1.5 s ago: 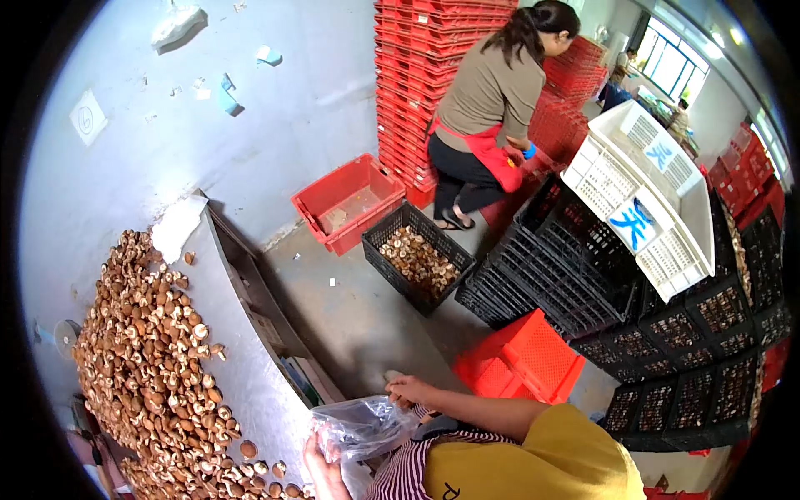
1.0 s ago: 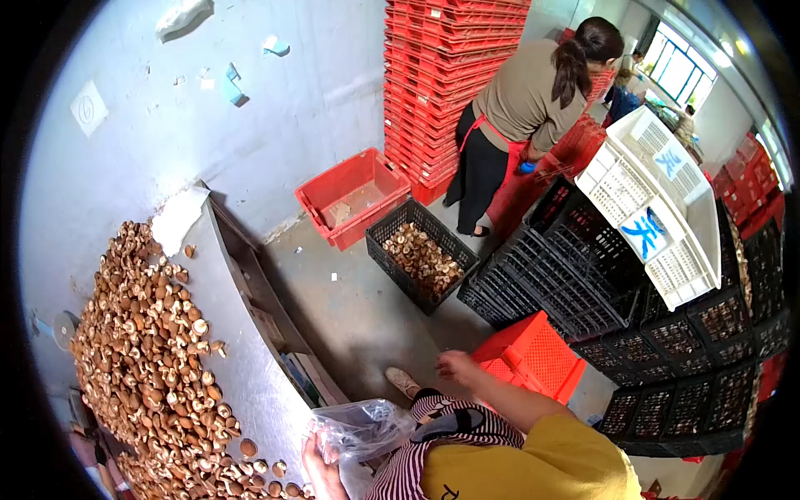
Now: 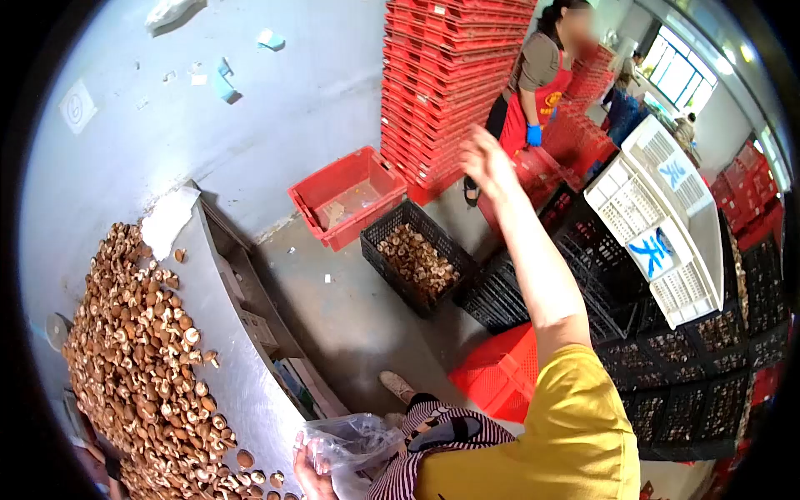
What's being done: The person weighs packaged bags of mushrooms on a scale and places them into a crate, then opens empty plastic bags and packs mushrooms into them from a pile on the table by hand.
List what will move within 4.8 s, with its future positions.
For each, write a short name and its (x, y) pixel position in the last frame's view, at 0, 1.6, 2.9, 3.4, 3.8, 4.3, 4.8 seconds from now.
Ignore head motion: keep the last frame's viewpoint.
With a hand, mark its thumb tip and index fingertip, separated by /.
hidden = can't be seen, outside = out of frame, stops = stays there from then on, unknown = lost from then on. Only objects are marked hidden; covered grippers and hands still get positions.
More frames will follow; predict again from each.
clear plastic bag: (352, 446) (347, 390) outside outside (288, 473) (272, 499) (262, 451)
left hand: (302, 448)/(307, 439) (296, 381)/(309, 375) outside outside outside outside (304, 491)/(291, 482)
right hand: (481, 145)/(475, 137) (537, 344)/(532, 344) outside (274, 482)/(282, 485) (232, 426)/(241, 429) (247, 479)/(247, 482) (215, 411)/(219, 418)

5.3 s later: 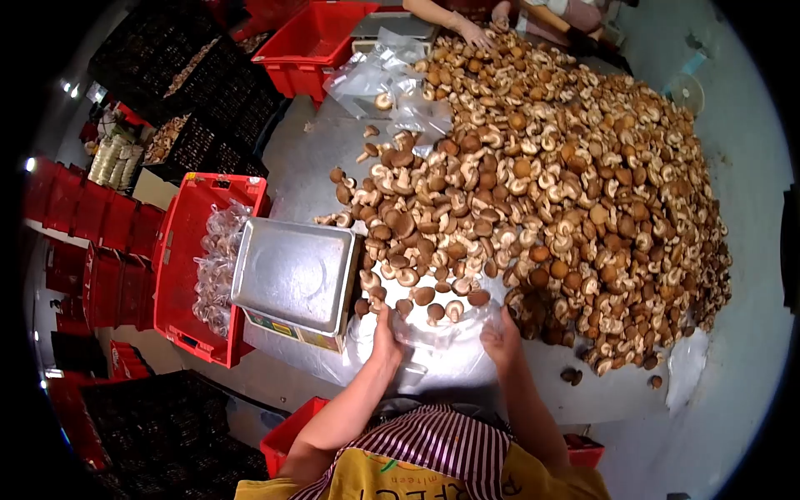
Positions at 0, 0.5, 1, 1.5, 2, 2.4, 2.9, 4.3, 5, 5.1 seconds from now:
clear plastic bag: (441, 335) (447, 267) (445, 267) (463, 299) (462, 338) (449, 341) (234, 284) (246, 283) (246, 285) (230, 288)
left hand: (383, 303)/(399, 304) (396, 226)/(404, 235) (411, 202)/(421, 212) (452, 307)/(453, 275) (399, 317)/(412, 303) (397, 315)/(405, 329) (183, 255)/(201, 245) (222, 287)/(228, 286) (220, 290)/(227, 285) (216, 294)/(223, 286)
right hand: (506, 309)/(498, 313) (497, 224)/(484, 232) (462, 221)/(469, 230) (479, 302)/(486, 271) (531, 332)/(526, 306) (522, 339)/(515, 325) (320, 301)/(320, 275) (262, 301)/(252, 264) (266, 287)/(260, 256) (240, 295)/(246, 259)

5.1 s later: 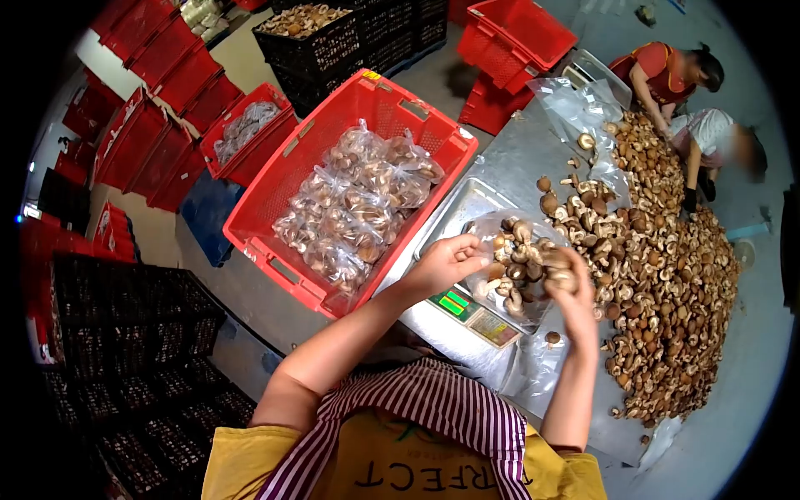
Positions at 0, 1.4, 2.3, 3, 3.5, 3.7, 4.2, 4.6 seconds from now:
clear plastic bag: (518, 265) (526, 269) (513, 286) (498, 275) (497, 270) (499, 274) (338, 211) (312, 230)
left hand: (484, 260)/(486, 253) (498, 227)/(507, 236) (535, 294)/(542, 298) (487, 228)/(488, 236) (482, 212)/(488, 206) (493, 276)/(500, 246) (309, 202)/(317, 196) (296, 231)/(296, 229)
right hand: (549, 284)/(563, 249) (606, 293)/(598, 296) (547, 273)/(535, 264) (549, 272)/(533, 269) (500, 316)/(505, 308) (491, 294)/(493, 289) (527, 284)/(526, 269) (565, 332)/(569, 322)

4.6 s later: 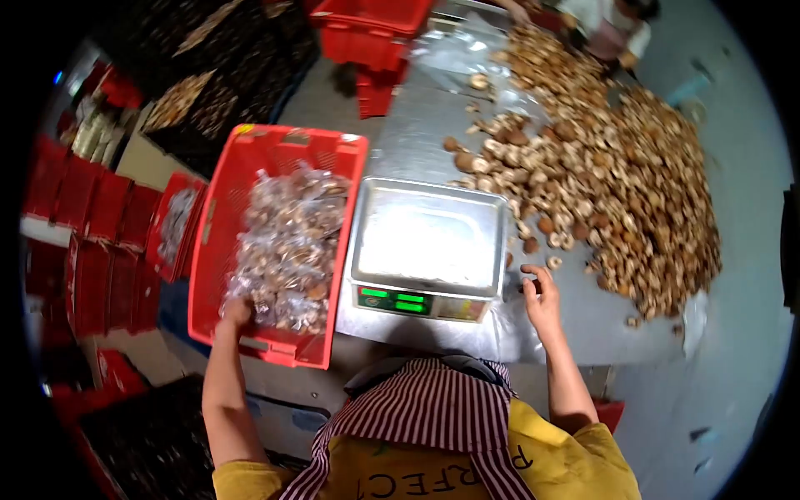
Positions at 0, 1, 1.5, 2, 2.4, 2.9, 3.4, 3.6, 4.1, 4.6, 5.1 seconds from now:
clear plastic bag: (260, 295) (277, 305) stops
clear plastic bag: hidden (591, 324) (571, 302) (582, 304) (593, 304) (599, 293) (593, 297) (598, 311) (586, 294) (603, 312) (590, 313)
left hand: (247, 303)/(248, 300) (513, 312)/(515, 302) (538, 289)/(544, 295) (553, 300)/(552, 310) (575, 301)/(569, 282) (587, 271)/(584, 277) (586, 271)/(584, 260) (599, 300)/(595, 290) (570, 282)/(566, 287) (591, 307)/(594, 307) (578, 305)/(583, 306)
right hand: (527, 285)/(526, 273) (614, 307)/(615, 304) (596, 313)/(594, 309) (608, 302)/(605, 298) (610, 305)/(607, 299) (629, 268)/(611, 273) (600, 285)/(593, 287) (597, 284)/(590, 283) (601, 297)/(601, 296) (616, 292)/(618, 289) (604, 299)/(603, 290)

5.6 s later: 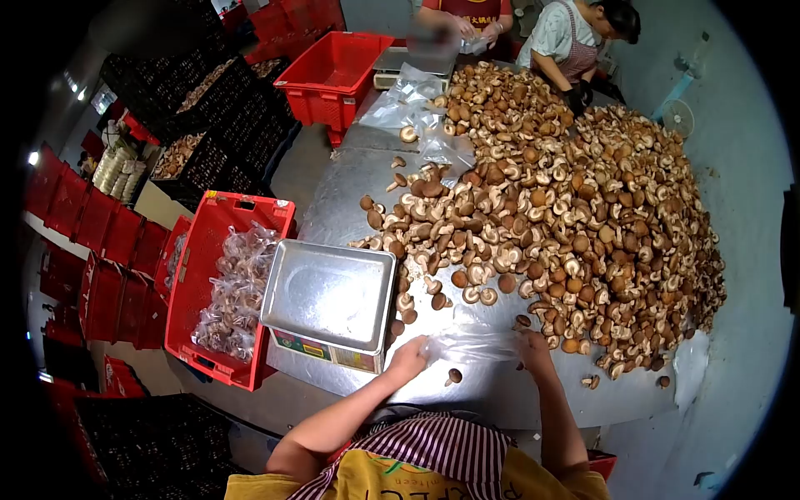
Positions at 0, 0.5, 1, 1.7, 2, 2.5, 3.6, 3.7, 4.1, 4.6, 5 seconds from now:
clear plastic bag: (472, 346) (473, 247) (474, 305) (462, 396) (441, 406) (434, 393) (478, 408) (483, 405) (509, 399) stops
left hand: (429, 350)/(429, 338) (445, 248)/(436, 219) (446, 301)/(456, 274) (410, 374)/(412, 371) (404, 386)/(410, 385) (402, 381)/(406, 376) (455, 395)/(466, 384) (453, 390)/(468, 374) (512, 379)/(516, 349) (516, 363)/(521, 341) (503, 362)/(504, 347)
right hand: (523, 339)/(517, 334) (503, 220)/(505, 206) (502, 284)/(497, 267) (526, 395)/(516, 392) (520, 371)/(519, 359) (466, 287)/(482, 275) (535, 384)/(538, 376) (554, 376)/(558, 369) (580, 346)/(588, 337) (552, 368)/(550, 358) (552, 347)/(552, 341)

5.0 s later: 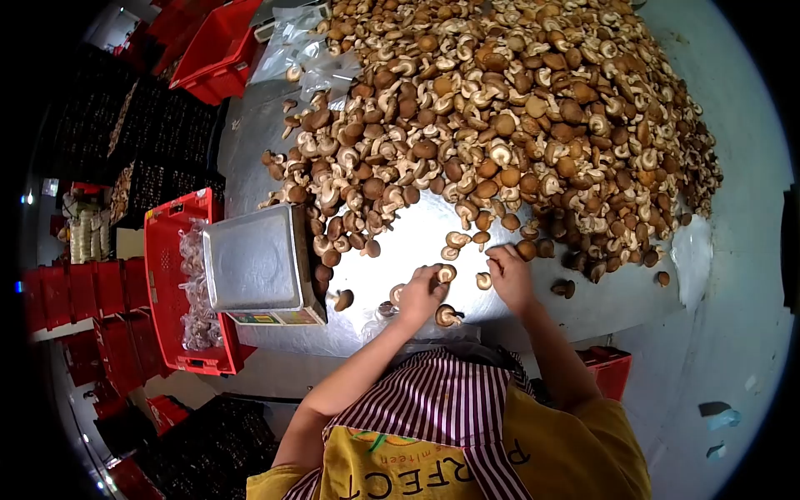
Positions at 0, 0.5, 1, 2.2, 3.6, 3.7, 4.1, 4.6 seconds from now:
handful of brown mushrooms: (441, 276) (437, 280) (426, 298) (430, 297) (427, 315) (429, 317) (426, 316) (429, 322)
left hand: (439, 286)/(437, 268) (444, 284)/(443, 276) (412, 271)/(436, 282) (428, 276)/(442, 277) (407, 288)/(437, 295) (407, 292)/(439, 298) (405, 284)/(439, 295) (405, 286)/(441, 302)
right hand: (493, 260)/(492, 253) (476, 292)/(479, 278) (462, 256)/(464, 243) (484, 212)/(479, 195) (448, 268)/(449, 242) (474, 220)/(478, 194) (470, 247)/(456, 231) (506, 238)/(504, 219)

